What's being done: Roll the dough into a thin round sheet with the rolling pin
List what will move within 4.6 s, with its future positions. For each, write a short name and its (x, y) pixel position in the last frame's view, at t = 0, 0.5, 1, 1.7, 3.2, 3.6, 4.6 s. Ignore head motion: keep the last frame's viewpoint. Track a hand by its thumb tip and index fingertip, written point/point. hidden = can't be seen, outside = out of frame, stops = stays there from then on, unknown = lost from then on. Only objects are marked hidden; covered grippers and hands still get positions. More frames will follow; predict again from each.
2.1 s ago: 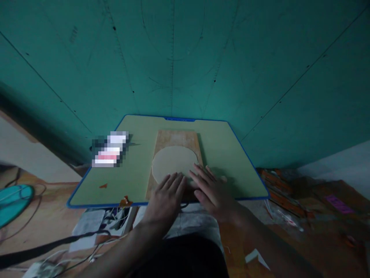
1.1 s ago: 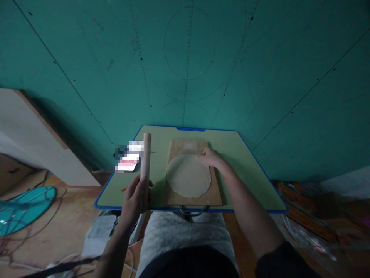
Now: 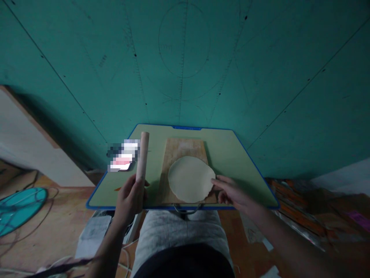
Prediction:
wooden rolling pin: (141, 168) (141, 169) (142, 170) (153, 167) (223, 163) (237, 165) (237, 167)
round dough sheet: (191, 179) (186, 174) (183, 175) (188, 180) (188, 180) (186, 180) (183, 171)
left hand: (144, 179)/(146, 182) (143, 179)/(145, 184) (143, 180)/(145, 184) (152, 185)/(152, 179) (187, 160)/(189, 156) (198, 163)/(197, 163) (190, 163)/(187, 153)
right hand: (208, 180)/(208, 183) (195, 178)/(193, 179) (202, 167)/(198, 173) (220, 169)/(222, 174) (232, 170)/(230, 168) (243, 174)/(238, 175) (243, 174)/(238, 175)

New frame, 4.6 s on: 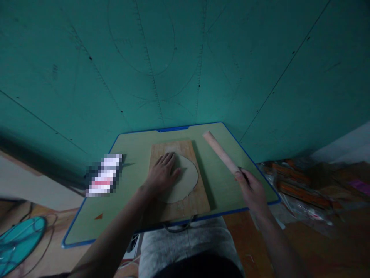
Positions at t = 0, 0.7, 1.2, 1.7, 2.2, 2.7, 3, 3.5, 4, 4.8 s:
wooden rolling pin: (229, 164) (229, 164) (226, 165) (224, 165) (222, 164) (224, 164) (223, 165) (224, 166) (224, 166) (190, 183)
left hand: (180, 169)/(176, 157) (181, 175)/(174, 160) (193, 188)/(184, 170) (177, 171)/(179, 163) (122, 175)/(135, 177) (156, 216)/(150, 194) outside/(91, 256) (113, 251)/(109, 229) (144, 251)/(152, 230) (156, 199)/(159, 178)

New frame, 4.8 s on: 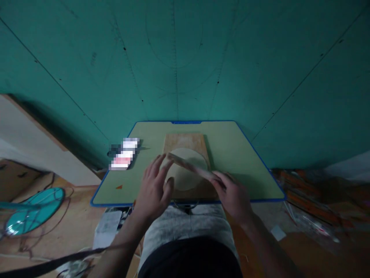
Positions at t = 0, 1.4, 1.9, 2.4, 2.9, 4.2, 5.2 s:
wooden rolling pin: (199, 171) (203, 163) (203, 162) (196, 174) (173, 169) (180, 167) (165, 176)
left hand: (170, 178)/(174, 161) (197, 146)/(194, 140) (195, 154)/(193, 151) (184, 185)/(186, 169) (160, 176)/(162, 168) (163, 155)/(168, 152) (166, 160)/(165, 148)
right hand: (213, 178)/(210, 173) (208, 162)/(209, 152) (211, 163)/(209, 157) (207, 174)/(206, 160) (180, 157)/(181, 149) (191, 172)/(184, 164) (162, 209)/(157, 182)

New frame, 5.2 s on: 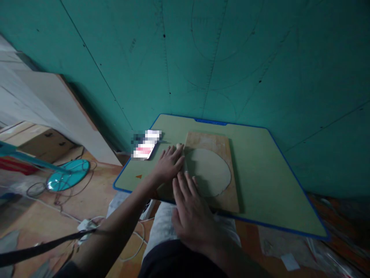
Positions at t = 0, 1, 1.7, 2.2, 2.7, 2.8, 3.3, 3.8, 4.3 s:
wooden rolling pin: (182, 175) (160, 175) (160, 176) (160, 176) (160, 176) (160, 176) (160, 178) stops
left hand: (185, 157)/(185, 145) (165, 155)/(162, 144) stops
right hand: (176, 207)/(174, 179) (198, 162)/(194, 153) (201, 152)/(200, 153) (203, 150)/(203, 151) (218, 153)/(218, 153) (219, 155)/(217, 154) (226, 153)/(221, 148) (225, 158)/(223, 149) (218, 157)/(215, 149)

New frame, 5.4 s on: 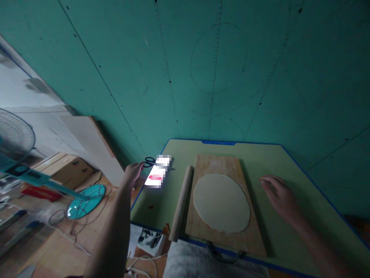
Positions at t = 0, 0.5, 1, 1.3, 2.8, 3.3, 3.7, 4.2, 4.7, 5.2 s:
wooden rolling pin: (182, 200) (182, 200) (182, 200) (182, 200) (182, 200) (182, 200) (182, 200) (180, 198) (243, 215) (233, 210)
left hand: (145, 162)/(143, 170) (145, 165)/(144, 172) (156, 150)/(164, 151) (190, 145)/(220, 147) unknown
right hand: (262, 181)/(259, 182) (265, 181)/(262, 184) (141, 168)/(137, 165) (196, 189)/(197, 166) (269, 201)/(265, 204) (268, 202)/(263, 205) (267, 204)/(259, 202) (257, 248)/(238, 224) (243, 186)/(234, 173) (220, 178)/(212, 174)

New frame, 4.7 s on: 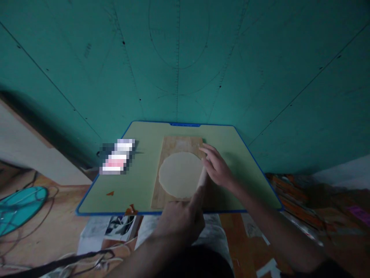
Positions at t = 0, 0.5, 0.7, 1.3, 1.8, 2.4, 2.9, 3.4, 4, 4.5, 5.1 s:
wooden rolling pin: (202, 182) (195, 180) (187, 179) (197, 180) (185, 179) (139, 177) (141, 177) (163, 177) (197, 178) (175, 178) (167, 182)
left hand: (192, 211)/(200, 184) (201, 218)/(211, 198) (189, 221)/(198, 200) (211, 222)/(215, 204) (181, 216)/(192, 196) (140, 201)/(148, 187) (143, 203)/(147, 185) (159, 205)/(170, 190) (190, 213)/(203, 192) (168, 205)/(174, 185) (163, 204)/(169, 184)
right hand: (203, 160)/(197, 150) (185, 156)/(178, 153) (169, 154)/(165, 154) (188, 161)/(180, 152) (179, 149)/(173, 144) (193, 158)/(195, 158) (194, 158)/(195, 160) (201, 160)/(198, 161) (193, 160)/(187, 153) (161, 152)/(157, 148) (156, 156)/(152, 149)

